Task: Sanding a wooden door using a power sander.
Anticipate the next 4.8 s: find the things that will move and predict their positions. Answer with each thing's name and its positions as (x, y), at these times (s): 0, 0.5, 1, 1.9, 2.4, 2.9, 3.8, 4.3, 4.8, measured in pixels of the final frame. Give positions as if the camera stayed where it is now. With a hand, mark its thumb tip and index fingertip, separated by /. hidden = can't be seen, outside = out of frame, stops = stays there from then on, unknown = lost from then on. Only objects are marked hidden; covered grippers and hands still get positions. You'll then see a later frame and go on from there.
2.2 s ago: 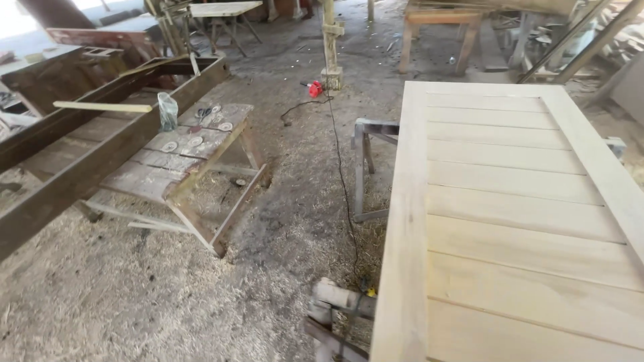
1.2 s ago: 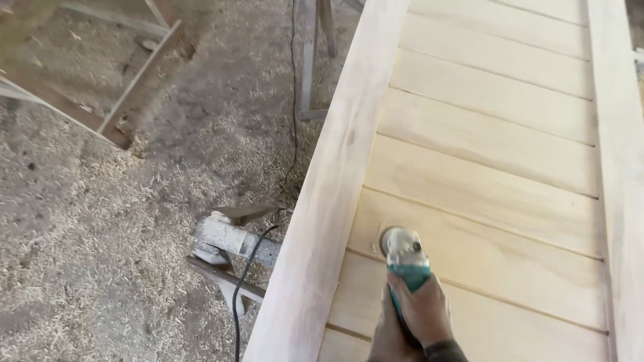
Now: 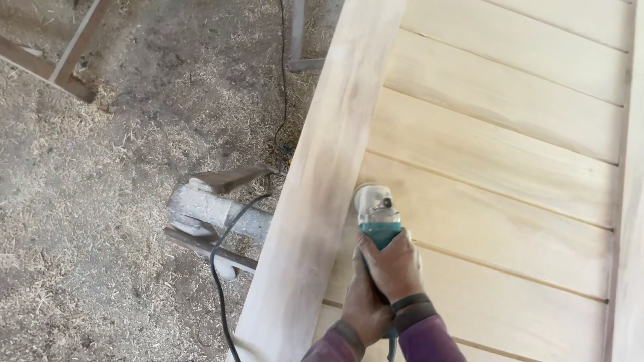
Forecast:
teal corded power sander: (380, 230) (405, 275) (472, 285) (492, 299) (399, 250) (417, 277) (489, 274) (396, 228) (422, 256)
left hand: (409, 296)/(363, 239) (448, 341)/(392, 284) (519, 356)/(466, 295) outside/(470, 303) (434, 314)/(393, 260) (472, 345)/(417, 291) (518, 351)/(472, 289) (437, 289)/(395, 243) (470, 316)/(420, 267)
right hand: (361, 235)/(393, 238) (385, 281)/(415, 278) (452, 290)/(478, 290) (467, 294)/(484, 305) (377, 254)/(408, 257) (397, 284)/(427, 277) (465, 273)/(484, 282) (375, 234)/(407, 236) (401, 262)/(433, 261)

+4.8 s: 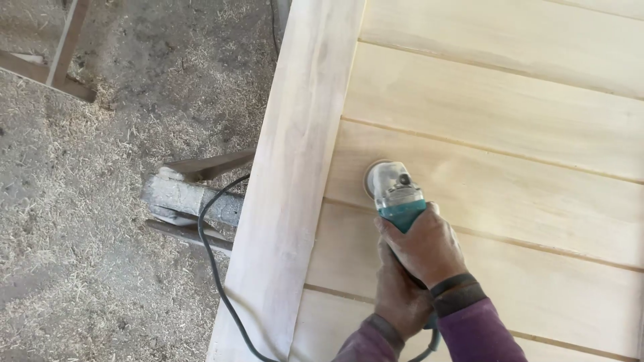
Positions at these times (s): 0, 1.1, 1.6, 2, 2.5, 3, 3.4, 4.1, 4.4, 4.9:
teal corded power sander: (402, 212) (473, 215) (366, 178) (394, 188) (474, 212) (572, 251) (427, 196) (449, 194) (531, 209) (636, 247)
left hand: (452, 275)/(400, 225) (509, 294)/(460, 228) (411, 238)/(366, 195) (445, 251)/(398, 205) (528, 279)/(472, 229) (581, 326)/(528, 259) (472, 266)/(436, 212) (495, 258)/(462, 222) (590, 283)/(538, 237) outside/(614, 261)
right hand: (380, 221)/(420, 218) (446, 216)/(469, 221) (343, 186)/(383, 188) (371, 197)/(412, 196) (448, 218)/(482, 219) (535, 243)/(550, 265) (405, 203)/(435, 203) (431, 203)/(459, 202) (505, 216)/(532, 221) (601, 239)/(611, 260)

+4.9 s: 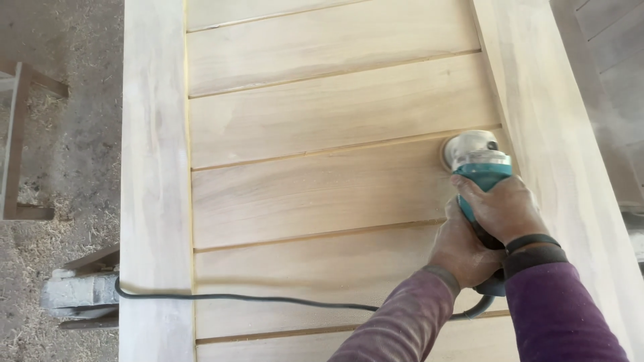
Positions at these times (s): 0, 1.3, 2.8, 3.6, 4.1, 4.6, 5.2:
teal corded power sander: (482, 177) (275, 200) (501, 157) (457, 225) (365, 228) (417, 231) (514, 216)
left hand: (521, 247)/(468, 197) (320, 244)/(292, 218) (525, 228)/(482, 183) (479, 303)/(447, 254) (409, 293)/(375, 247) (473, 289)/(430, 249) (551, 285)/(504, 241)
right hand: (455, 181)/(486, 196) (262, 213)/(293, 203) (474, 159)/(504, 175) (433, 223)/(454, 229) (348, 238)/(377, 233) (399, 242)/(432, 238) (484, 217)/(508, 227)

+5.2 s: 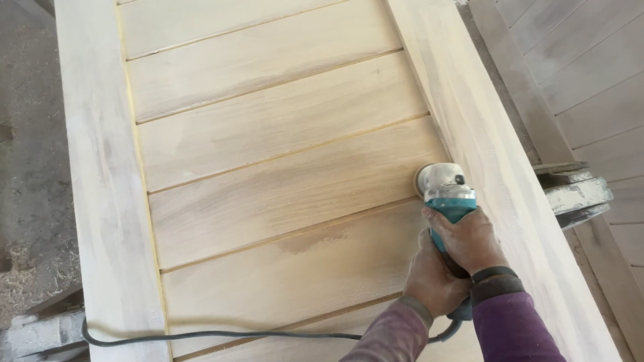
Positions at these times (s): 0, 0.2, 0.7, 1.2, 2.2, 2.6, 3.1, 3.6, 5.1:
teal corded power sander: (450, 208) (442, 205) (329, 223) (223, 253) (444, 183) (404, 171) (324, 191) (293, 193) (361, 165)
left hand: (484, 269)/(443, 233) (469, 273)/(432, 233) (361, 280)/(332, 247) (272, 295)/(249, 266) (479, 243)/(438, 204) (437, 232)/(397, 196) (360, 245)/(334, 219) (338, 234)/(312, 209) (396, 220)/(362, 193)
right hand: (425, 213)/(450, 218) (418, 206)/(445, 202) (308, 231)/(344, 226) (210, 270)/(243, 250) (417, 190)/(444, 194) (383, 178)/(409, 183) (305, 200)/(340, 198) (280, 208)/(309, 200) (341, 175)/(368, 179)

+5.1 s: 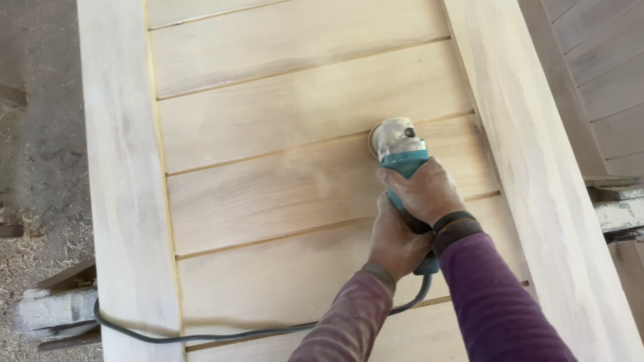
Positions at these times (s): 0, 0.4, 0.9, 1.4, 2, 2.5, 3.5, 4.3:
teal corded power sander: (404, 164) (315, 171) (340, 200) (481, 218) (344, 239) (468, 240) (323, 256) (175, 278)
left hand: (443, 227)/(402, 194) (357, 228)/(328, 198) (389, 256)/(356, 218) (510, 300)/(469, 243) (388, 302)/(357, 266) (510, 320)/(464, 268) (360, 330)/(327, 288) (171, 353)/(166, 313)
right hand: (381, 173)/(409, 178) (296, 186)/(332, 180) (324, 214)/(351, 207) (452, 219)/(476, 224) (328, 250)/(357, 240) (442, 242)/(462, 239) (301, 266)/(341, 255) (169, 284)/(216, 265)

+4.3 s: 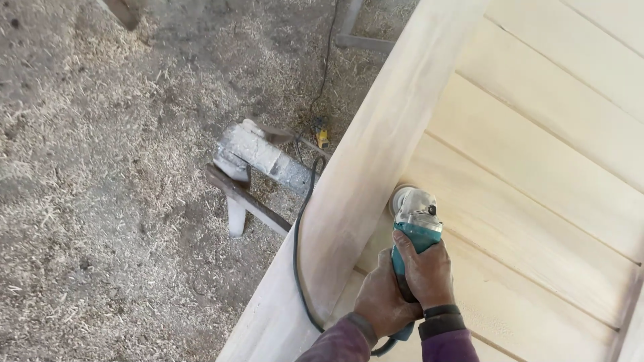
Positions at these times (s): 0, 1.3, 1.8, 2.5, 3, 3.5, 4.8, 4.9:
teal corded power sander: (417, 236) (438, 345) outside outside outside outside outside outside
right hand: (397, 234)/(419, 242) (417, 348)/(444, 346) outside outside outside outside outside outside

